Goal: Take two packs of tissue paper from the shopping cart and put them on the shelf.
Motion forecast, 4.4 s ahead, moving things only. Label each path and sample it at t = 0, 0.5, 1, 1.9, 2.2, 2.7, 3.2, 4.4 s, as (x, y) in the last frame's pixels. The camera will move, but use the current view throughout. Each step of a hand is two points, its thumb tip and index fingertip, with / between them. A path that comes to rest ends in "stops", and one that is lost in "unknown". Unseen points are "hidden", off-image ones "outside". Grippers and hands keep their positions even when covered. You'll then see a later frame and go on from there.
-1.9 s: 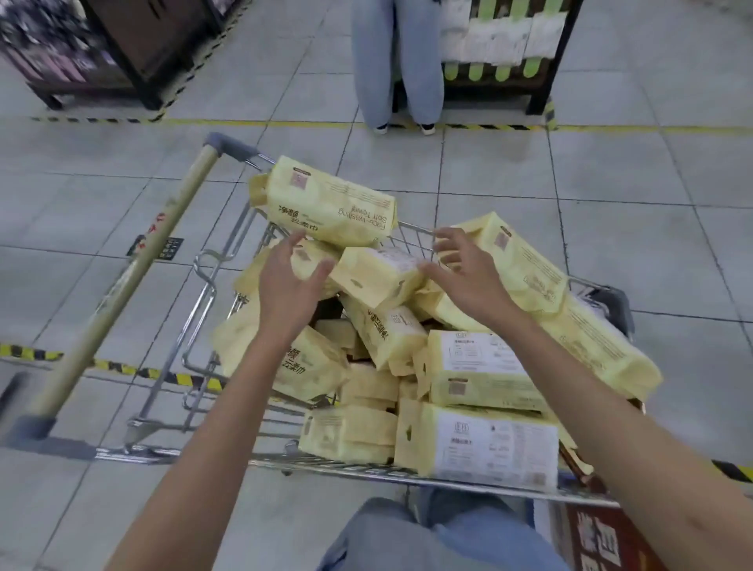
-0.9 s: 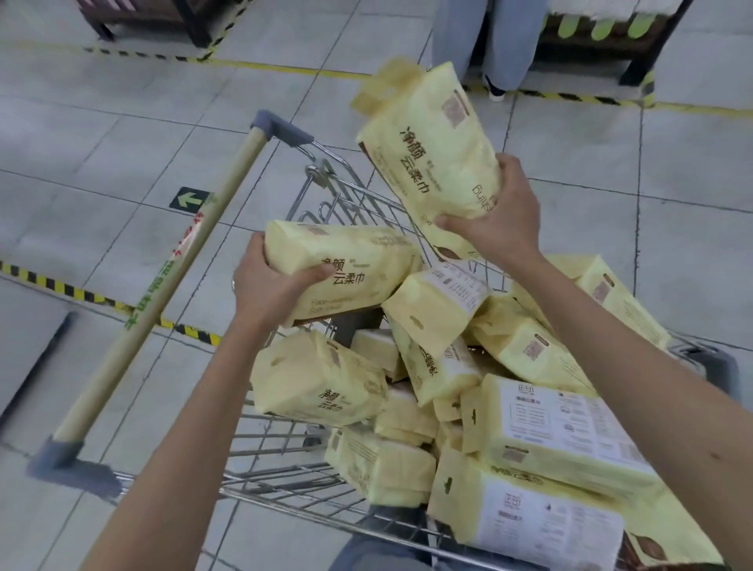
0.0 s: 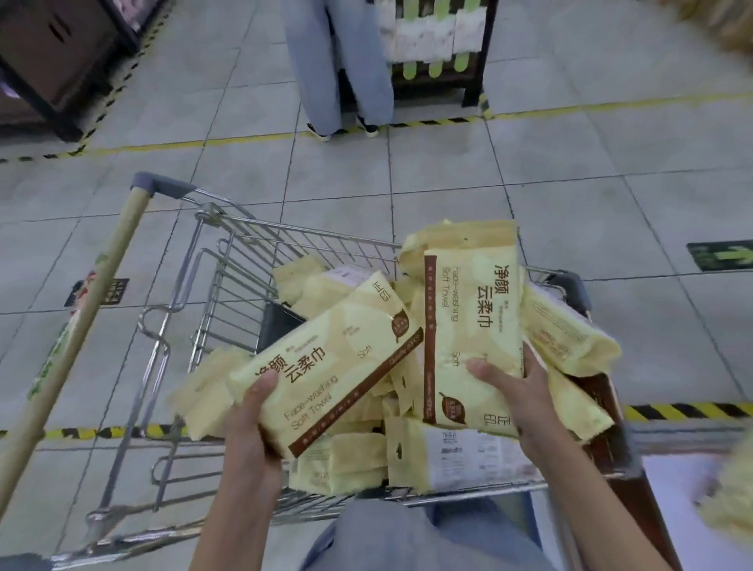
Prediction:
yellow tissue pack: (473, 330) (512, 513) outside outside hidden hidden hidden hidden
yellow tissue pack: (329, 365) (350, 412) outside outside outside hidden hidden hidden
left hand: (279, 374)/(289, 363) (303, 393)/(314, 389) (419, 531)/(435, 530) outside outside unknown
right hand: (467, 367)/(487, 335) (479, 533)/(520, 503) outside outside unknown

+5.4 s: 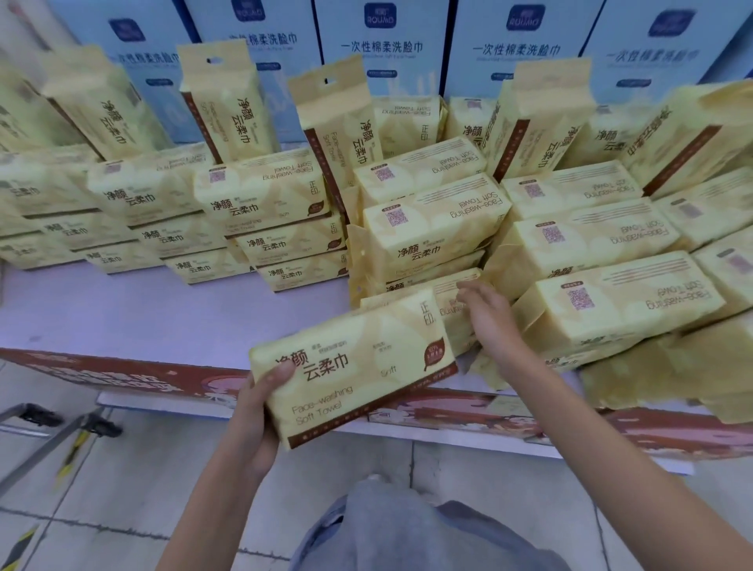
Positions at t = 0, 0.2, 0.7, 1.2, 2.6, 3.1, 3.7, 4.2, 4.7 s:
yellow tissue pack: (435, 297) (420, 332) stops
yellow tissue pack: (354, 365) (380, 307) (438, 274) (439, 276) hidden hidden hidden hidden hidden
left hand: (307, 376)/(308, 344) (344, 321)/(327, 289) (412, 318)/(380, 265) (418, 321)/(375, 269) outside outside outside outside outside
right hand: (458, 288)/(451, 281) (463, 263)/(447, 280) (456, 259)/(482, 270) (463, 269)/(488, 276) outside/(204, 557) (81, 567)/(94, 536) outside outside outside

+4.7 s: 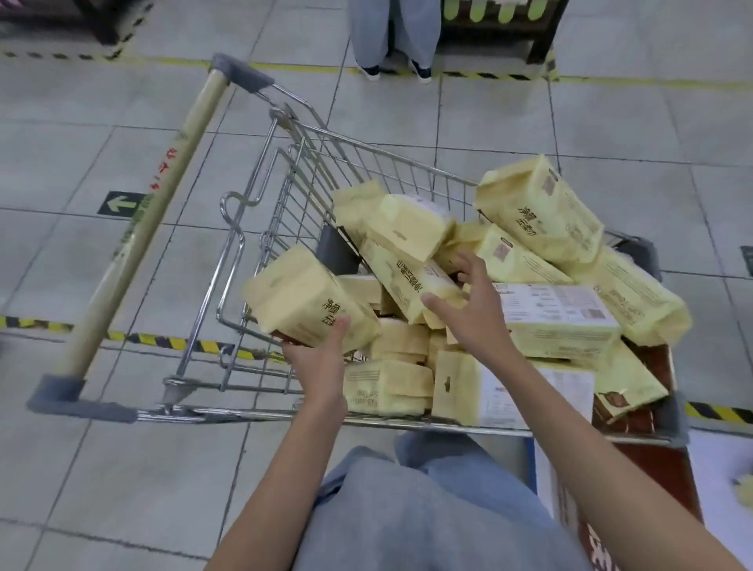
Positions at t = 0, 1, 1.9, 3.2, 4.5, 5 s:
yellow tissue pack: (312, 304) (316, 288) (401, 295) outside outside outside
yellow tissue pack: (409, 226) (423, 174) (537, 314) outside hidden hidden
left hand: (349, 315)/(300, 322) (359, 269)/(280, 292) (427, 289)/(377, 250) outside unknown
right hand: (421, 292)/(454, 249) (408, 199)/(444, 165) (560, 283)/(583, 262) outside unknown

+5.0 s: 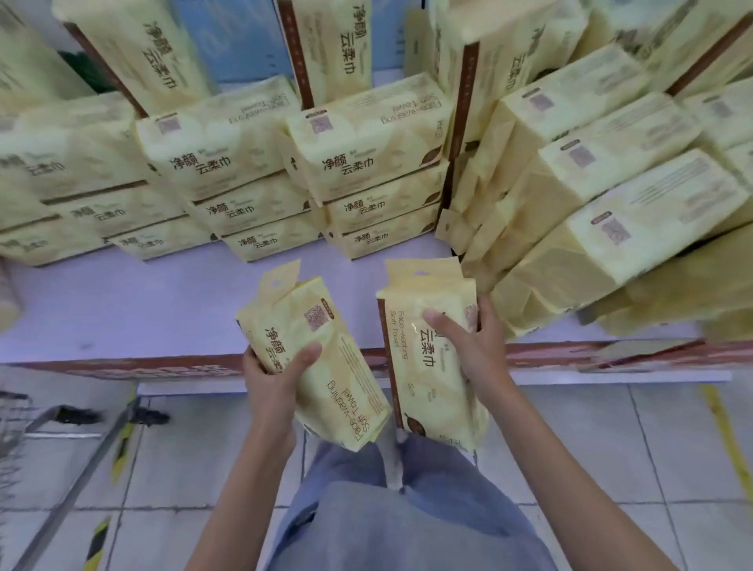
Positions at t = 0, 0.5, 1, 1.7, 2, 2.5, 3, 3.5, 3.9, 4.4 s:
yellow tissue pack: (315, 359) (298, 369) (298, 355) (292, 343) (293, 333) (312, 298) (361, 235) (394, 222) (411, 222) (405, 222)
yellow tissue pack: (433, 353) (373, 276) (351, 262) (371, 233) (383, 227) stops
left hand: (322, 349)/(283, 330) (290, 346)/(261, 360) (289, 332)/(264, 351) (280, 323)/(260, 341) (286, 309)/(265, 329) (286, 279)/(288, 304) (336, 230)/(337, 258) (351, 239)/(340, 246) (368, 229)/(363, 244) (363, 232)/(365, 245)
right hand: (418, 313)/(447, 291) (337, 304)/(343, 254) (351, 285)/(382, 251) (378, 239)/(378, 262) (397, 230)/(392, 256) (400, 254)/(391, 285) (412, 214)/(406, 225) (437, 195)/(432, 205) (434, 195)/(434, 205) (430, 194)/(435, 208)

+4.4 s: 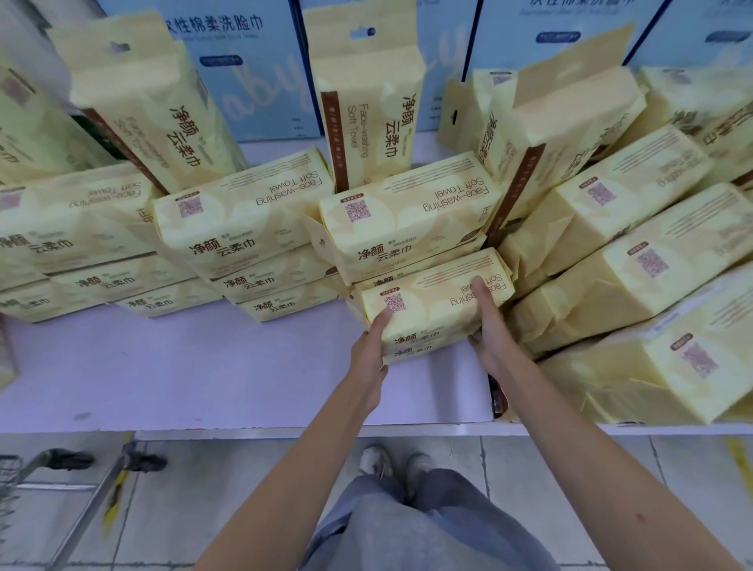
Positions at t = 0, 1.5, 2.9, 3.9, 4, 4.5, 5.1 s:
left hand: (393, 313)/(393, 320) outside outside outside outside outside outside
right hand: (467, 276)/(467, 281) outside outside outside outside outside outside

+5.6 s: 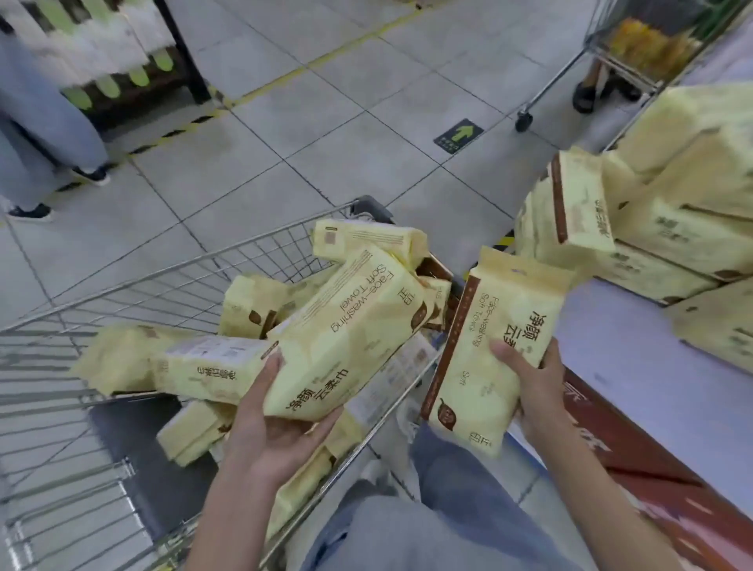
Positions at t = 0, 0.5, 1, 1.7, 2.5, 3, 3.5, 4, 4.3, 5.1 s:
yellow tissue pack: (494, 350) (611, 569) outside outside outside outside outside outside stops
yellow tissue pack: (344, 334) (530, 419) outside outside outside outside outside outside outside outside
left hand: (283, 355)/(301, 356) (466, 400)/(466, 402) outside outside outside outside outside outside outside outside
right hand: (487, 345)/(511, 324) (614, 568)/(645, 558) outside outside outside unknown

